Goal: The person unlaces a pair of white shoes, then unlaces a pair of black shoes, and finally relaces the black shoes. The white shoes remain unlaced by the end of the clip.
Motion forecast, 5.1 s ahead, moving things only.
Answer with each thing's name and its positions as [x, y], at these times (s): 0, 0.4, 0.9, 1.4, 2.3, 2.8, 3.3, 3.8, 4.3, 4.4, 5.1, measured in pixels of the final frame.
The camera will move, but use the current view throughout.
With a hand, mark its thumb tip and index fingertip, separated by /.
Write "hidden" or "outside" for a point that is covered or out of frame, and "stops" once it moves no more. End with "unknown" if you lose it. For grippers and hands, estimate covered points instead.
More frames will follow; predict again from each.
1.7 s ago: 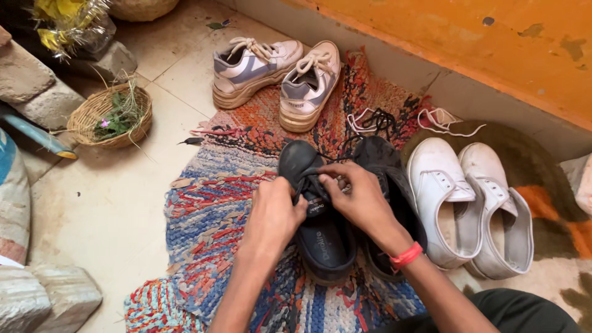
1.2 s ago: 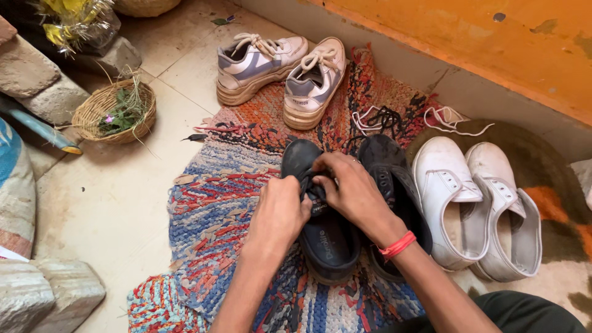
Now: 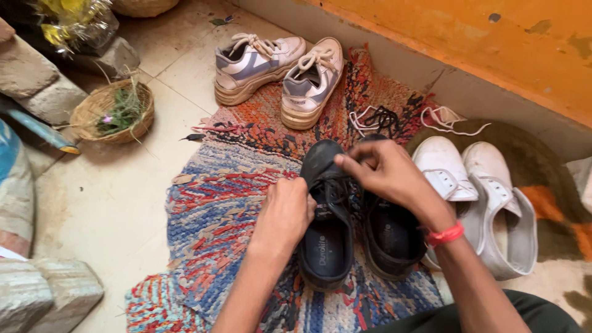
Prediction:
black shoelace: [337, 178] [335, 166] [349, 155] [371, 155] [391, 118] [424, 109] [481, 107] [412, 198] [357, 182] [375, 170] [417, 147]
right hand: [338, 167]/[350, 175] [350, 150]/[360, 169] [382, 146]/[364, 157] [403, 128]/[376, 124] [435, 132]/[425, 85] [475, 111]/[453, 81] [506, 105]/[484, 90] [329, 229]/[326, 196] [374, 172]/[359, 166] [403, 162]/[392, 152] [464, 156]/[486, 113]

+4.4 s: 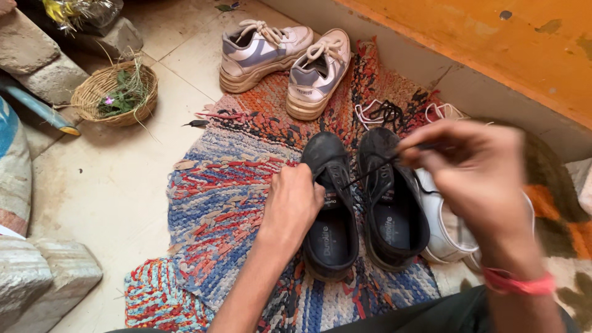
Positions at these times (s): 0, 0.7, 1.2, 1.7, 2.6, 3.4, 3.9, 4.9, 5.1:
black shoelace: [390, 162] [433, 140] [350, 197] [341, 184] hidden [464, 126] [471, 10] [397, 99] [397, 99]
left hand: [318, 184]/[307, 186] [317, 184]/[306, 187] [317, 184]/[305, 187] [319, 185]/[308, 185] [318, 186]/[307, 188] [317, 187]/[309, 188] [317, 186]/[309, 187] [323, 202]/[312, 183] [321, 211]/[322, 163]
right hand: [419, 154]/[409, 144] [484, 151]/[510, 107] [354, 206]/[357, 194] [352, 196]/[344, 184] unknown

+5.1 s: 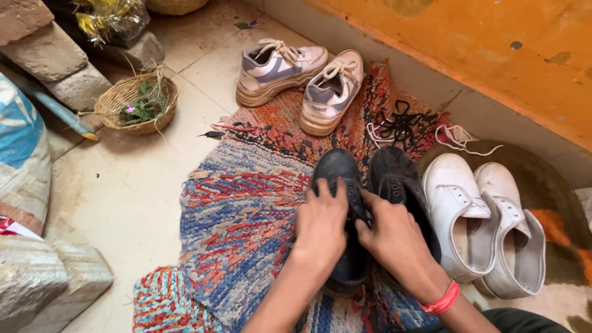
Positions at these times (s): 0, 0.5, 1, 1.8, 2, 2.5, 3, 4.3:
black shoe: [344, 222] [342, 225] [343, 224] [351, 222] [354, 220] [359, 215] [410, 188] [560, 208]
black shoe: [402, 205] [402, 205] [402, 205] [419, 207] [421, 205] [425, 203] [508, 178] outside
left hand: [332, 226]/[334, 178] [339, 211]/[329, 206] [338, 212]/[331, 206] [349, 211]/[339, 206] [353, 216]/[336, 205] [362, 207]/[337, 201] [407, 184]/[375, 152] [409, 192]/[388, 166]
right hand: [359, 222]/[364, 191] [357, 228]/[364, 193] [358, 212]/[358, 192] [371, 224]/[388, 187] [377, 220]/[382, 194] [387, 213]/[389, 186] [454, 189]/[456, 159] outside

